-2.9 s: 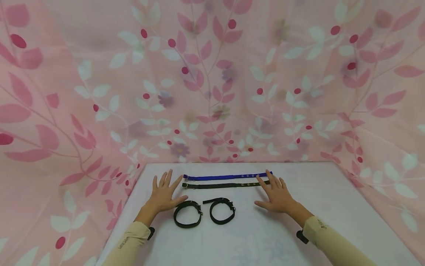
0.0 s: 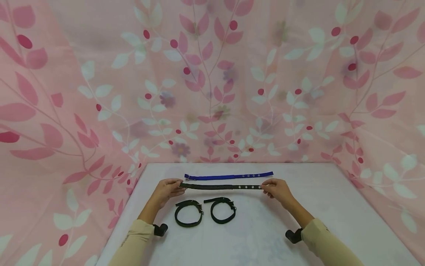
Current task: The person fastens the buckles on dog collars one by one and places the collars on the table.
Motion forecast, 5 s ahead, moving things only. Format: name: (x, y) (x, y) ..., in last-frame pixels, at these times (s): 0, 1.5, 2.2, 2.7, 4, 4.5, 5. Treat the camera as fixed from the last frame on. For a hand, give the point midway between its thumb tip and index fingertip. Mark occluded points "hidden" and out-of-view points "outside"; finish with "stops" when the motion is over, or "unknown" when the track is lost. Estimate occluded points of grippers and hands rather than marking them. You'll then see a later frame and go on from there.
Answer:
dark green dog collar: (222, 187) (223, 212) (222, 219) (223, 216) (223, 229) (223, 224) (224, 224)
left hand: (180, 183) (187, 180) (189, 191) (187, 187) (191, 192) (200, 193) (201, 194)
right hand: (261, 187) (257, 185) (250, 189) (254, 190) (242, 204) (245, 197) (244, 199)

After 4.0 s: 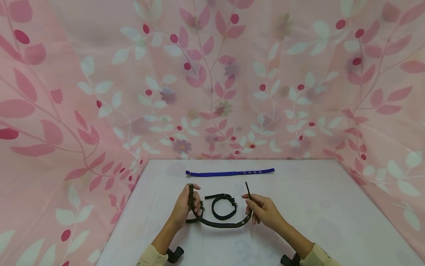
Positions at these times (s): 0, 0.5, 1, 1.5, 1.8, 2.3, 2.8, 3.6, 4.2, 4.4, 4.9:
left hand: (192, 189) (200, 190) (202, 191) (205, 190) (213, 193) (221, 198) (223, 199) (224, 200) (221, 198) (217, 195) (221, 198)
right hand: (243, 201) (246, 194) (245, 196) (242, 198) (239, 201) (234, 204) (229, 204) (221, 204) (224, 206) stops

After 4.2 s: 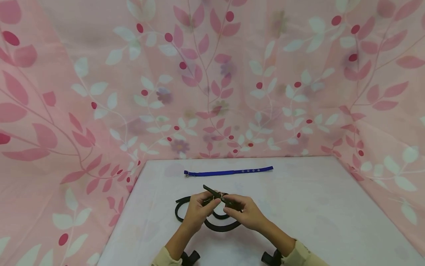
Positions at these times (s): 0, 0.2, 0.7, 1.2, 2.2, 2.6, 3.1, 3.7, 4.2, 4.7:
dark green dog collar: (222, 229) (220, 226) (222, 227) (222, 226) (225, 236) stops

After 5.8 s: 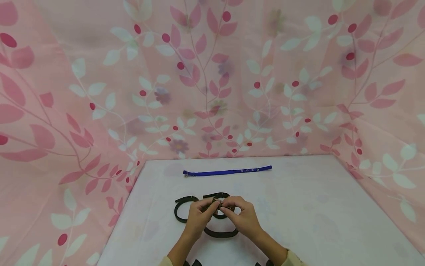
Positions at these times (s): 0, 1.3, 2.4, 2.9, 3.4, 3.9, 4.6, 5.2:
dark green dog collar: (221, 235) (222, 232) (222, 236) (223, 234) (220, 227) (222, 223) (220, 222) (221, 226)
left hand: (218, 205) (219, 202) (216, 199) (216, 197) (210, 193) (216, 195) (221, 203) (222, 204)
right hand: (221, 209) (220, 204) (219, 206) (218, 205) (219, 206) (224, 196) (223, 193) (227, 190)

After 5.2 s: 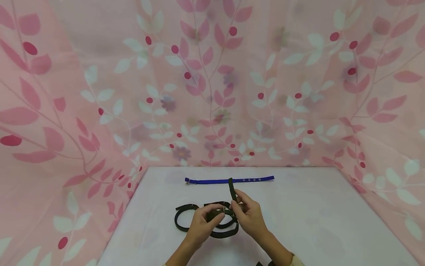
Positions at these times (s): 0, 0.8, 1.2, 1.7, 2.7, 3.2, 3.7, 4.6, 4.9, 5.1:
dark green dog collar: (223, 235) (222, 235) (217, 225) (219, 226) (217, 225) (217, 227) (216, 239) (217, 247) (217, 253) (216, 251)
left hand: (224, 213) (223, 214) (215, 207) (217, 209) (215, 208) (217, 210) (219, 215) (223, 223) stops
right hand: (229, 198) (228, 199) (228, 199) (230, 196) (224, 208) (223, 213) (226, 219) (228, 227) (229, 231) (230, 231)

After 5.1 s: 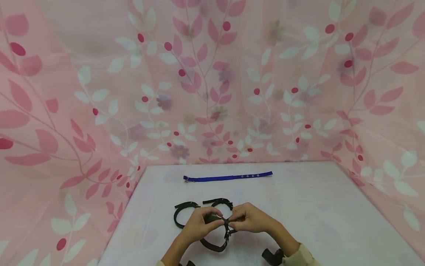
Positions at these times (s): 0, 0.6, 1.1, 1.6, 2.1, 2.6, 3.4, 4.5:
dark green dog collar: (214, 248) (212, 234) (211, 229) (213, 232) (215, 225) (218, 227) (219, 230) (224, 226)
left hand: (223, 222) (218, 208) (217, 211) (220, 210) (210, 199) stops
right hand: (228, 228) (224, 211) (222, 215) (220, 213) (224, 200) (223, 197) (220, 203) (223, 201)

